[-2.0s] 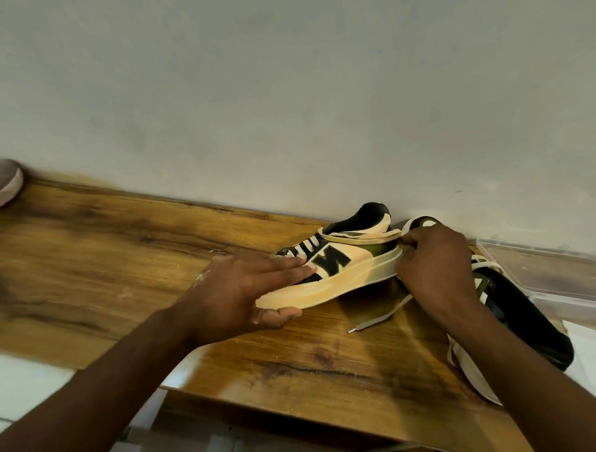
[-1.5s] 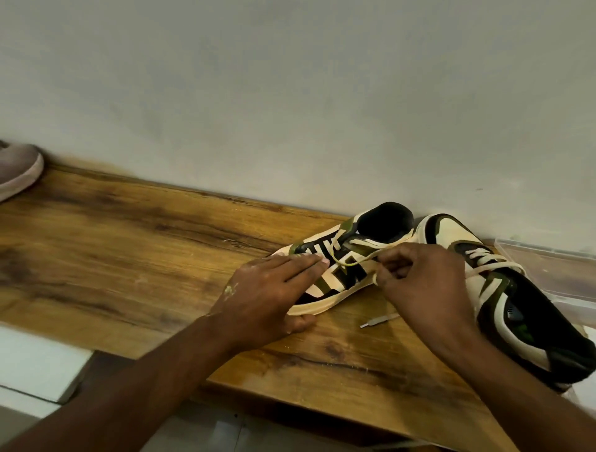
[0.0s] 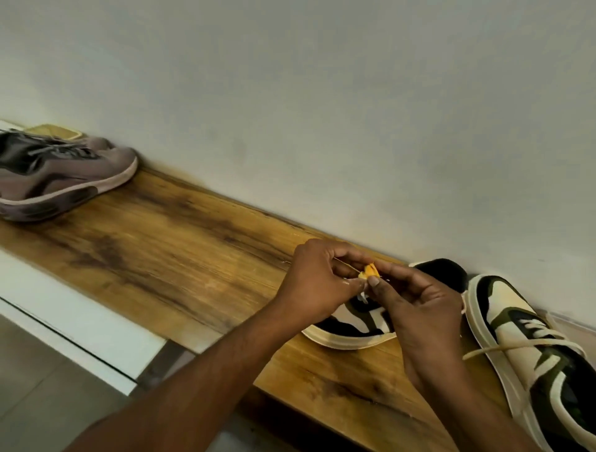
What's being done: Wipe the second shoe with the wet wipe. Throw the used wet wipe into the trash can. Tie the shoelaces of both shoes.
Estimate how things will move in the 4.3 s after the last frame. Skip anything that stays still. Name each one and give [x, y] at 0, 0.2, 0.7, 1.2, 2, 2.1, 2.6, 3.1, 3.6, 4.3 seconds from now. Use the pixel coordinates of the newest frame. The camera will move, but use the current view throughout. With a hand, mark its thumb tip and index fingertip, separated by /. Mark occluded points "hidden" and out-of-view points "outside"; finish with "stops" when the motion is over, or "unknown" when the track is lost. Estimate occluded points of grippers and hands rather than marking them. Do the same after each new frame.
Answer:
crumpled orange-yellow wet wipe: [370, 273] [324, 245] [103, 263] outside outside hidden hidden hidden hidden hidden
left hand: [362, 282]/[369, 259] [322, 257]/[324, 231] [116, 272]/[104, 246] outside outside outside outside outside [142, 265]/[18, 171] [473, 264]/[434, 185]
right hand: [376, 280]/[379, 263] [328, 252]/[332, 233] [105, 265]/[100, 249] outside outside outside outside outside [167, 274]/[231, 186] [534, 266]/outside

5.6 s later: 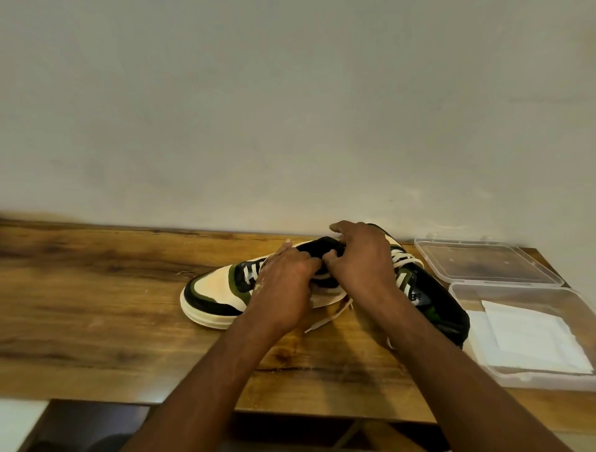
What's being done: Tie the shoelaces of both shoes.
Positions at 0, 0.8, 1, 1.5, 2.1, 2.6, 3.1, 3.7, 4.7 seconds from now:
cream, green and black sneaker: [253, 284] [308, 313] [309, 317] [314, 312] [278, 305] [263, 303] [277, 296] stops
cream, green and black sneaker: [414, 291] [414, 291] [414, 291] [405, 298] [344, 304] [330, 300] stops
left hand: [303, 286]/[321, 275] [284, 303]/[309, 287] [307, 304]/[280, 265] [318, 305]/[290, 277] [256, 289]/[259, 282] [254, 284]/[251, 271] [311, 275]/[304, 270] [323, 267]/[315, 277] [313, 213]/[318, 225]
right hand: [330, 252]/[332, 226] [320, 301]/[334, 291] [312, 304]/[328, 287] [422, 300]/[434, 268] [361, 293]/[376, 284] [339, 289]/[351, 272] [330, 259]/[327, 251] [347, 245]/[342, 248] [345, 251]/[341, 239]

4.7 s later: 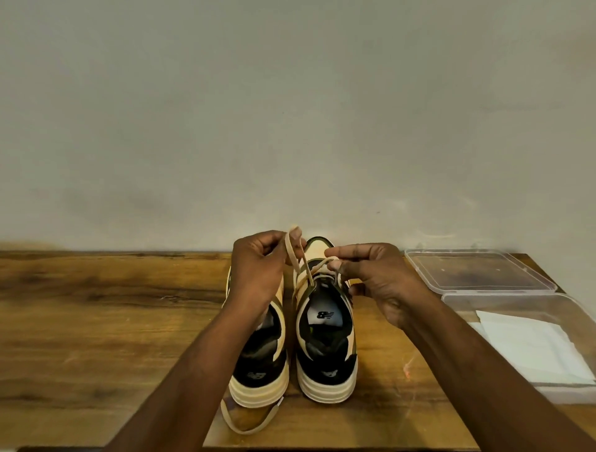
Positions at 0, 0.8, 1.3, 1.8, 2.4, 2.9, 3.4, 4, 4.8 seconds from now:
left hand: [297, 230]/[303, 241] [277, 250]/[280, 244] [318, 277]/[310, 282] [319, 272]/[309, 276] [319, 265]/[296, 245] [329, 241]/[296, 212] [334, 201]/[299, 174] [322, 159]/[275, 125] [323, 129]/[319, 120]
right hand: [333, 267]/[328, 255] [346, 248]/[352, 256] [329, 286]/[335, 280] [336, 278]/[337, 281] [329, 270]/[331, 264] [340, 243]/[335, 227] [341, 202]/[345, 183] [340, 169]/[344, 146] [349, 118]/[376, 77]

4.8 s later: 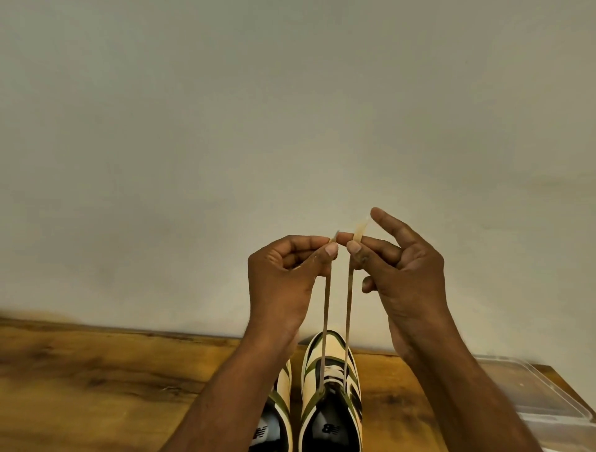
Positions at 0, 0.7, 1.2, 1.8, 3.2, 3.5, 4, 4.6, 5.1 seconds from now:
left hand: [330, 246]/[327, 239] [325, 246]/[315, 230] [327, 250]/[311, 223] [320, 254]/[310, 246] [321, 259]/[316, 252] [317, 258]/[316, 254] [308, 257]/[309, 254] [288, 265]/[292, 261] [262, 284]/[266, 281]
right hand: [353, 241]/[376, 207] [340, 238]/[338, 233] [337, 241]/[339, 234] [328, 246]/[317, 249] [329, 260]/[322, 256] [328, 260]/[328, 242] [320, 258]/[323, 250] [367, 261]/[365, 262] [371, 274]/[369, 277]

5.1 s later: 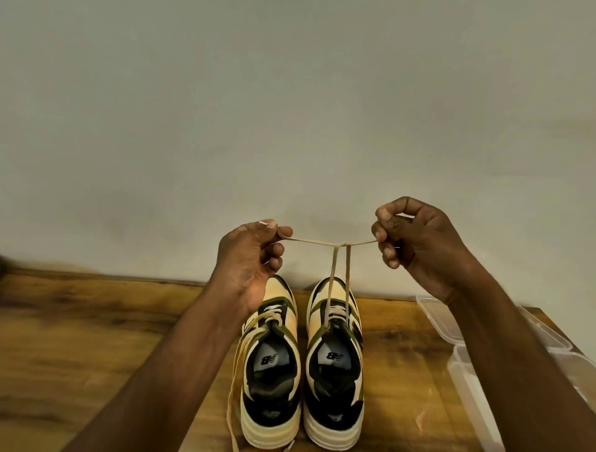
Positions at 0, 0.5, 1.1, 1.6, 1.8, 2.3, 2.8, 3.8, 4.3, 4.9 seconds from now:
left hand: [273, 228]/[277, 225] [247, 252]/[252, 251] [210, 284]/[207, 294] [216, 299]/[218, 306] [238, 304]/[231, 305] [322, 314]/[325, 309] [321, 315]/[315, 320] [311, 301]/[323, 306] [338, 286]/[344, 288] [349, 301]/[336, 273]
right hand: [380, 216]/[378, 218] [389, 279]/[398, 279] [431, 333]/[443, 325] [412, 337]/[424, 326] [402, 342]/[408, 331] [341, 333]/[347, 326] [356, 328]/[356, 330] [376, 307]/[372, 314] [358, 295]/[351, 295] [351, 292]/[347, 286]

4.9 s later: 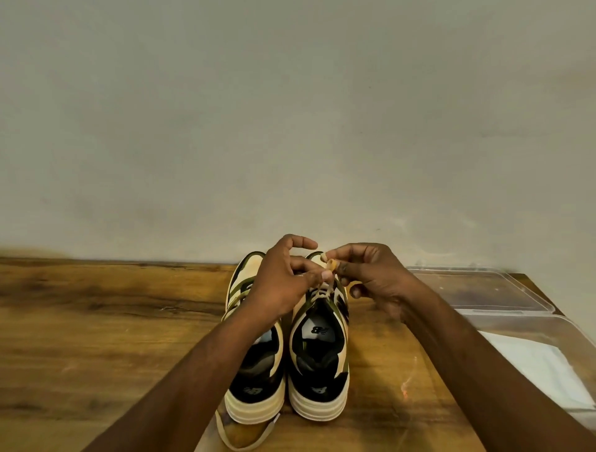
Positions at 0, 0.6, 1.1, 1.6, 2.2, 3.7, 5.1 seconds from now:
left hand: [329, 274]/[315, 247] [315, 273]/[309, 269] [315, 271]/[310, 267] [313, 269]/[309, 267] [315, 269]/[312, 268] [291, 279]/[288, 287] [315, 313]/[307, 309]
right hand: [331, 265]/[327, 259] [326, 272]/[319, 262] [319, 264]/[323, 261] [320, 277]/[310, 273] [313, 287]/[319, 284] [350, 310]/[350, 300] [322, 317]/[339, 312]

